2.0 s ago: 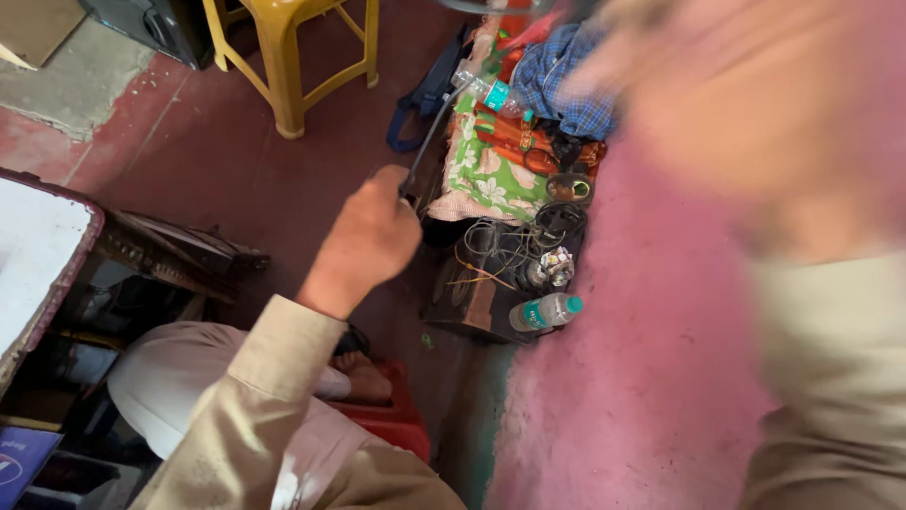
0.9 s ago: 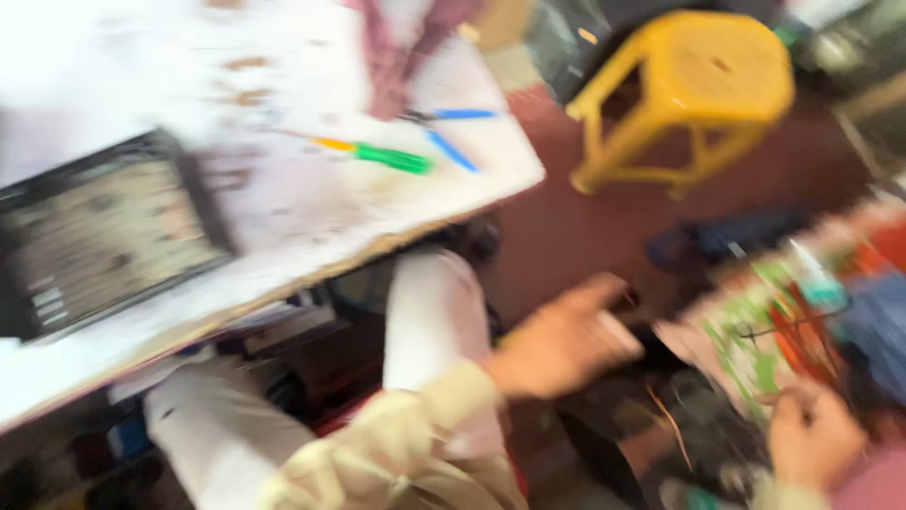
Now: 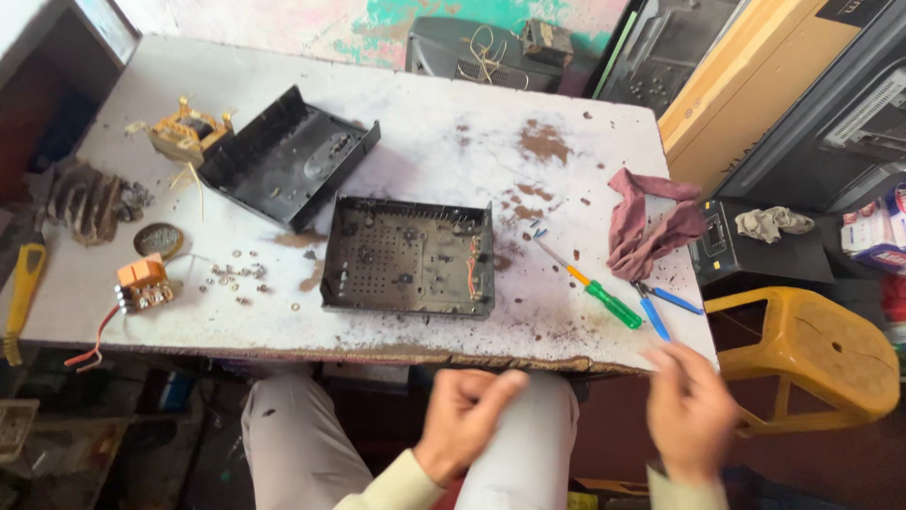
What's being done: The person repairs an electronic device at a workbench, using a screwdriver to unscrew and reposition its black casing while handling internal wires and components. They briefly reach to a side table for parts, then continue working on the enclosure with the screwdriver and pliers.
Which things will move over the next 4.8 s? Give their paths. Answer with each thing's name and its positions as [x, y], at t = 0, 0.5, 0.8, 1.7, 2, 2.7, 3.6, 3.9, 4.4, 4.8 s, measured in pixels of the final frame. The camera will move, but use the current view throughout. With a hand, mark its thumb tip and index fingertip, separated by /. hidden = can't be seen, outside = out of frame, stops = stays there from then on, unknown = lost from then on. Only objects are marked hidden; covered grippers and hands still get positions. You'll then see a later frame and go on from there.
black vented casing base with wires: [409, 256] [409, 256] [406, 249] [481, 216] [488, 216] [494, 210] [509, 222] stops
green-handled screwdriver: [606, 297] [603, 289] [618, 298] [581, 342] [586, 355] [566, 375] [340, 486] [402, 397] [501, 422] [521, 442]
screwdriver shaft with yellow sleeve: [572, 271] [577, 271] [603, 268] [587, 282] [592, 302] [566, 325] [397, 400] [323, 432] outside outside
left hand: [519, 383]/[493, 429] [394, 319]/[375, 324] [388, 286]/[362, 298] [413, 233]/[396, 181] [418, 237]/[404, 203] [424, 244]/[399, 212] [62, 449]/[83, 438] [299, 459]/[319, 422] outside outside
right hand: [659, 360]/[654, 348] [577, 282]/[589, 267] [603, 281]/[607, 272] [572, 300]/[570, 299] [576, 329]/[577, 311] [553, 365]/[553, 327] [303, 491]/[313, 456] [382, 419]/[379, 386] [475, 434]/[473, 400] [497, 450]/[494, 422]

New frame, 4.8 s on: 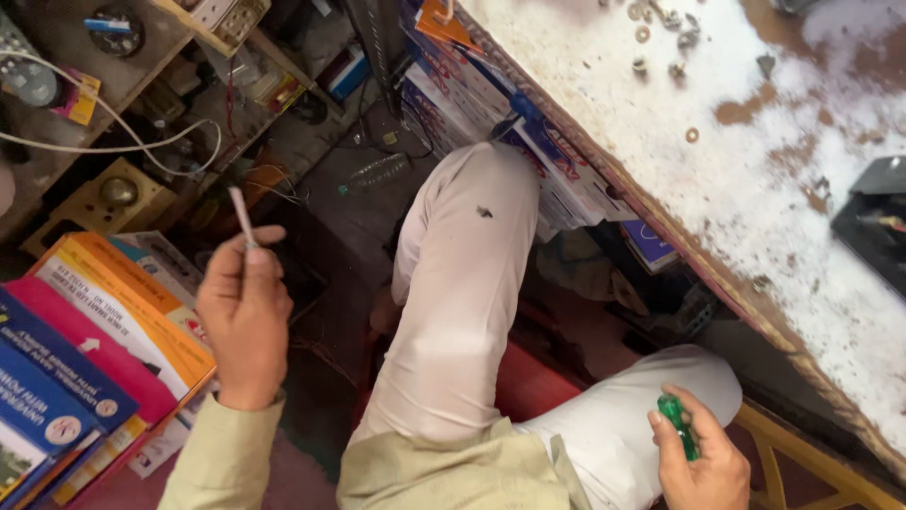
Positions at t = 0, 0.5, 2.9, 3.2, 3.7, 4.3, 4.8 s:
green-handled screwdriver: [675, 422] [676, 423] hidden [688, 367] [744, 394] [621, 410] outside
screwdriver shaft with yellow sleeve: [251, 244] [320, 253] hidden [604, 322] [638, 355] [596, 392] [786, 476]
left hand: [261, 251]/[275, 237] [346, 258]/[342, 238] unknown
right hand: [655, 415]/[669, 388] [642, 409]/[654, 393] [585, 369]/[600, 334] [676, 385]/[710, 347] [727, 403]/[761, 367] [667, 468]/[682, 435] outside

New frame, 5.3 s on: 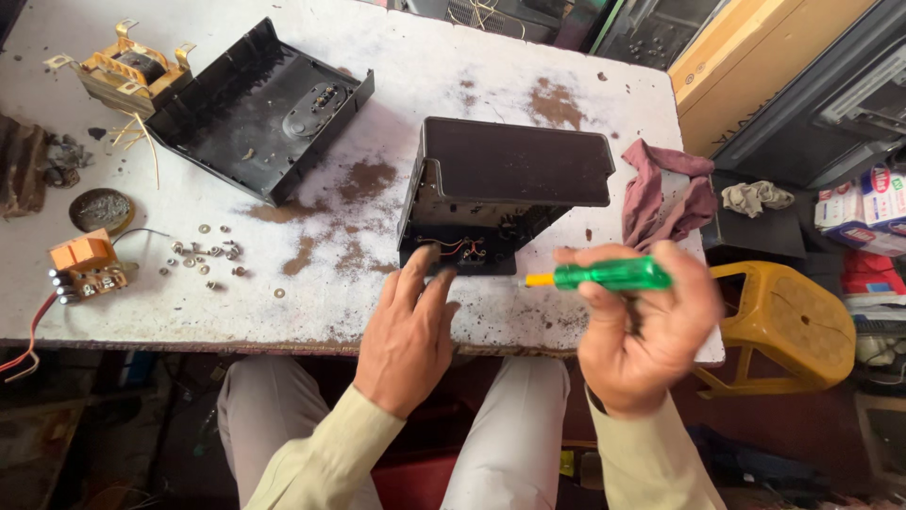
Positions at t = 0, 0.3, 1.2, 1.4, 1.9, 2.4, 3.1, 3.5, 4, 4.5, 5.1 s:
black vented casing base with wires: [503, 188] [504, 188] [505, 196] [504, 197] [499, 183] [499, 186] [503, 173] [503, 181] [509, 179] [511, 190] [503, 209]
green-handled screwdriver: [602, 275] [540, 262] [488, 248] [487, 246] [483, 219] [483, 222] [494, 207] [488, 210] [495, 208] [477, 225] [473, 238]
screwdriver shaft with yellow sleeve: [535, 280] [486, 257] [445, 244] [444, 245] [444, 235] [445, 235] [456, 228] [455, 230] [461, 228] [455, 238] [451, 247]
left hand: [452, 311]/[446, 270] [423, 284]/[407, 251] [421, 270]/[412, 267] [421, 270]/[412, 268] [418, 274]/[413, 251] [420, 279]/[436, 239] [441, 251]/[442, 248] [442, 252]/[443, 237] [440, 252]/[446, 236] [437, 256]/[437, 239] [433, 266]/[432, 246]
right hand: [588, 288]/[657, 257] [533, 270]/[585, 248] [485, 251]/[522, 231] [484, 250]/[522, 230] [466, 222]/[478, 208] [478, 216]/[475, 207] [468, 210]/[481, 205] [482, 205]/[478, 205] [488, 201]/[499, 202] [487, 214]/[494, 203] [482, 227]/[483, 212]

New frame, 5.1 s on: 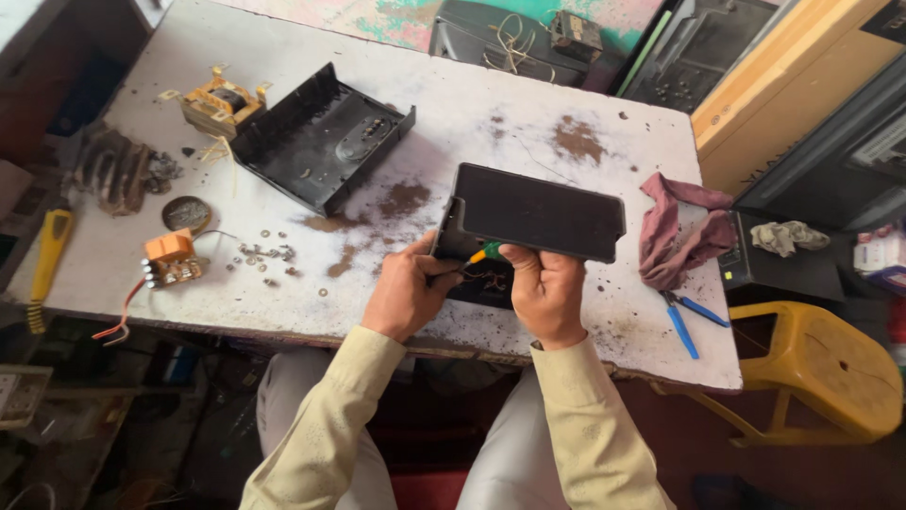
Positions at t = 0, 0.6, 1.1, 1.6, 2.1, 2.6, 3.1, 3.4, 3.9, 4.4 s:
green-handled screwdriver: [495, 251] [493, 257] [500, 254] [507, 257] [523, 261] [518, 276] [543, 282] [611, 306] [574, 289] [550, 312]
screwdriver shaft with yellow sleeve: [476, 258] hidden hidden [493, 261] [491, 267] [479, 278] [498, 280] [551, 297] [530, 289] [515, 297]
left hand: [458, 277]/[459, 260] [457, 282]/[458, 264] [456, 299]/[460, 265] [458, 300]/[460, 270] [457, 299]/[459, 268] [458, 301]/[457, 273] [460, 301]/[460, 268] [458, 300]/[458, 274] [459, 302]/[458, 275] [451, 301]/[460, 275]
right hand: [504, 241]/[506, 228] [482, 251]/[479, 246] [481, 258]/[485, 254] [483, 257]/[492, 247] [490, 263]/[500, 258] [482, 272]/[485, 260] [498, 277]/[509, 261] [556, 294]/[569, 284] [533, 285]/[544, 280] [523, 292]/[526, 288]

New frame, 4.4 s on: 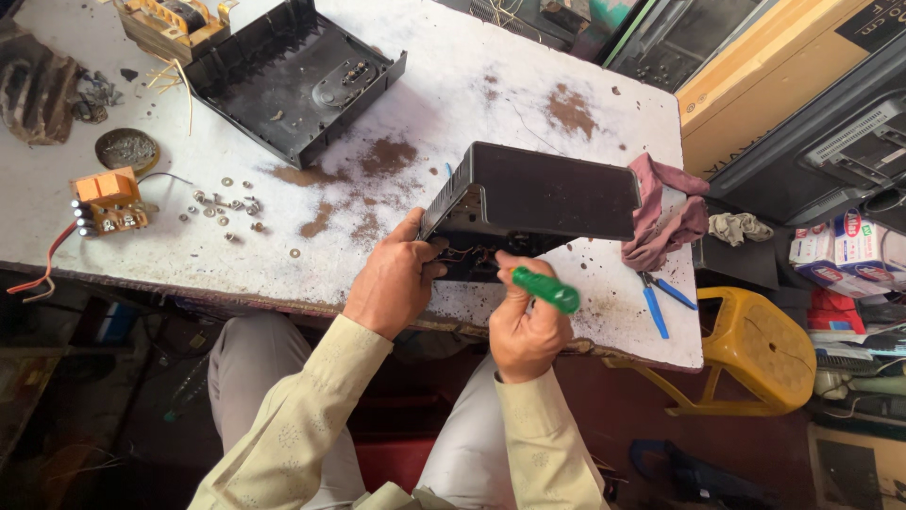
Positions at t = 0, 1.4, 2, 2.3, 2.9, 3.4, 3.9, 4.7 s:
green-handled screwdriver: [541, 288] [567, 296] [550, 298] [564, 293] [464, 368] [584, 289] [564, 272] [542, 243]
screwdriver shaft with yellow sleeve: [505, 271] [526, 277] [512, 279] [522, 277] [475, 314] [535, 268] [523, 261] [510, 250]
right hand: [514, 266]/[518, 262] [525, 265]/[528, 268] [515, 267]/[517, 270] [518, 270]/[528, 268] [465, 312]/[462, 306] [532, 260]/[539, 261] [516, 255]/[525, 255] [502, 248]/[509, 249]

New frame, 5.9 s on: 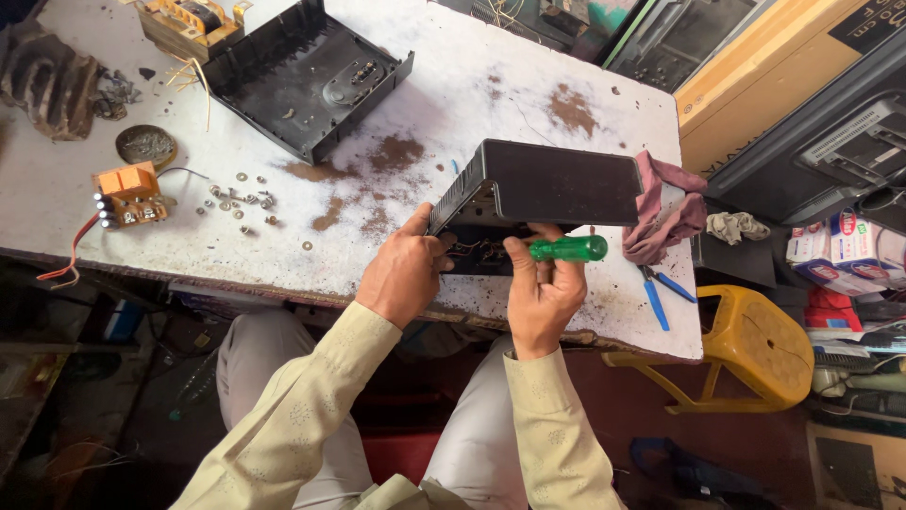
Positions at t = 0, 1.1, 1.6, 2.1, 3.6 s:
green-handled screwdriver: [562, 249] [564, 240] [564, 238] [569, 237] [673, 275]
screwdriver shaft with yellow sleeve: [521, 251] [525, 246] [524, 243] [523, 243] [601, 263]
right hand: [512, 240]/[531, 226] [524, 241]/[527, 222] [525, 241]/[536, 216] [528, 243]/[540, 219] [613, 265]/[641, 243]

